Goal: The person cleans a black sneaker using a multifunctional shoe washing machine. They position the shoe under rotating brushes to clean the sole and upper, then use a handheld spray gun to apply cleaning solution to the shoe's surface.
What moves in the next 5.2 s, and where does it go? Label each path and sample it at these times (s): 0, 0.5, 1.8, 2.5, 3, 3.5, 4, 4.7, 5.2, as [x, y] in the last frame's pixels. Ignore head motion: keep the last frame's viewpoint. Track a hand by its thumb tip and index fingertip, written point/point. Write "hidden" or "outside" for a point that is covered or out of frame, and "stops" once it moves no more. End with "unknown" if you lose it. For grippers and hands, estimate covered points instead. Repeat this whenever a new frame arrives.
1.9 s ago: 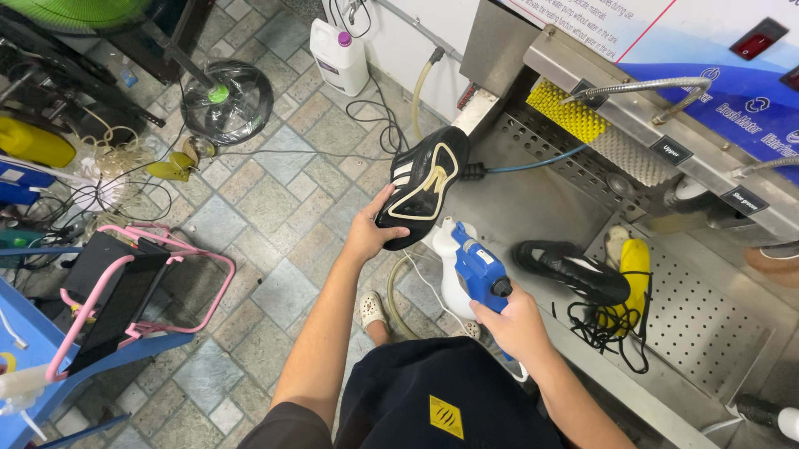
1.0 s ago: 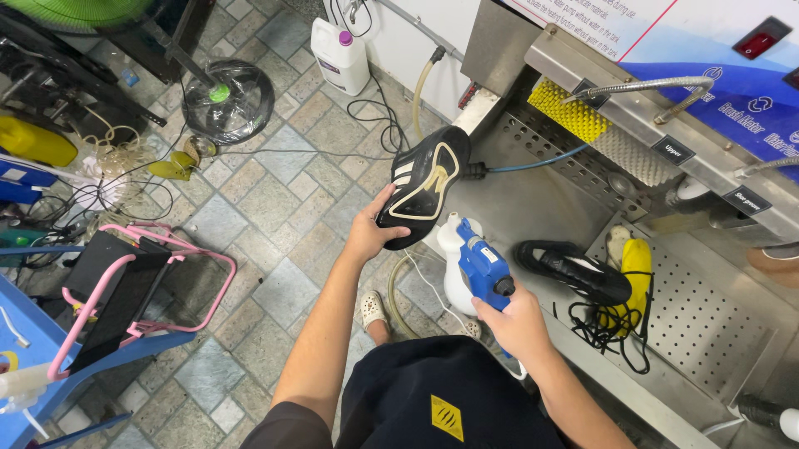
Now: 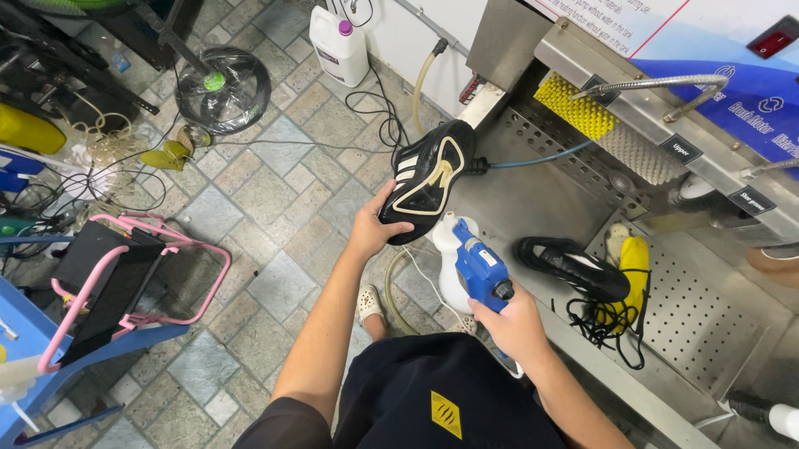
blue and white spray gun: [476, 267] [468, 273] [530, 273] [520, 277] [518, 272] [512, 273] [504, 273] [518, 254] [518, 247]
left hand: [411, 229]/[393, 181] [411, 229]/[393, 181] [413, 219]/[410, 163] [426, 225]/[410, 167] stops
right hand: [472, 302]/[476, 285] [467, 310]/[471, 292] [519, 323]/[519, 304] [509, 313]/[518, 301] [510, 310]/[518, 299] [504, 313]/[510, 302] [498, 311]/[503, 302] [506, 291]/[513, 280] [505, 286]/[511, 274]

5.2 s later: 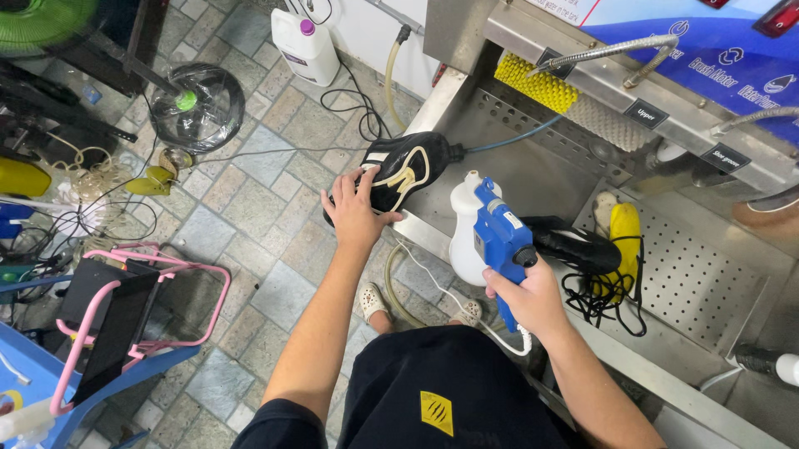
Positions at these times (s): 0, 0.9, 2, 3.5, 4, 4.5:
black sneaker with white stripes: [396, 173] [397, 175] [399, 174] [279, 190] [408, 144] [476, 167]
blue and white spray gun: [496, 233] [476, 238] [456, 264] outside hidden hidden
left hand: [400, 223]/[375, 169] [401, 223]/[375, 169] [405, 223]/[367, 171] [307, 232]/[257, 208] [398, 197]/[369, 137] [440, 212]/[447, 138]
right hand: [487, 274]/[492, 261] [472, 278]/[478, 265] [458, 304]/[462, 288] [310, 60]/outside unknown

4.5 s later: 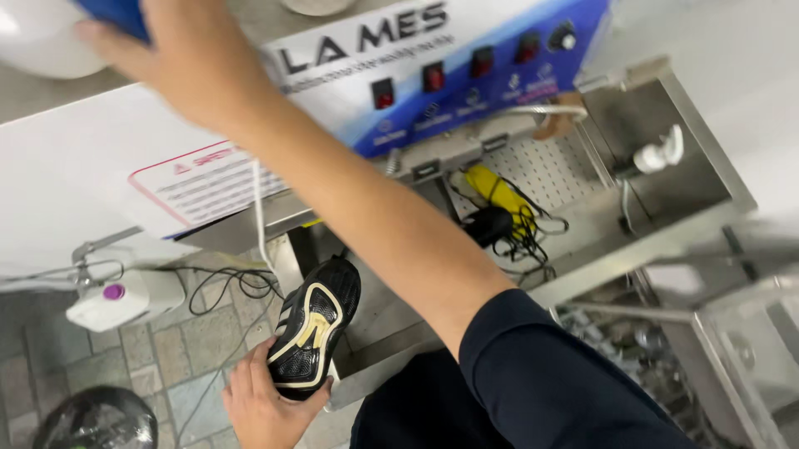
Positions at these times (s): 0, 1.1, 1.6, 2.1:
black sneaker with white stripes: [312, 327] [428, 247] [393, 334] [309, 384]
left hand: [324, 383]/[270, 340] [437, 291]/[406, 256] [428, 375]/[378, 361] [353, 412]/[291, 419]

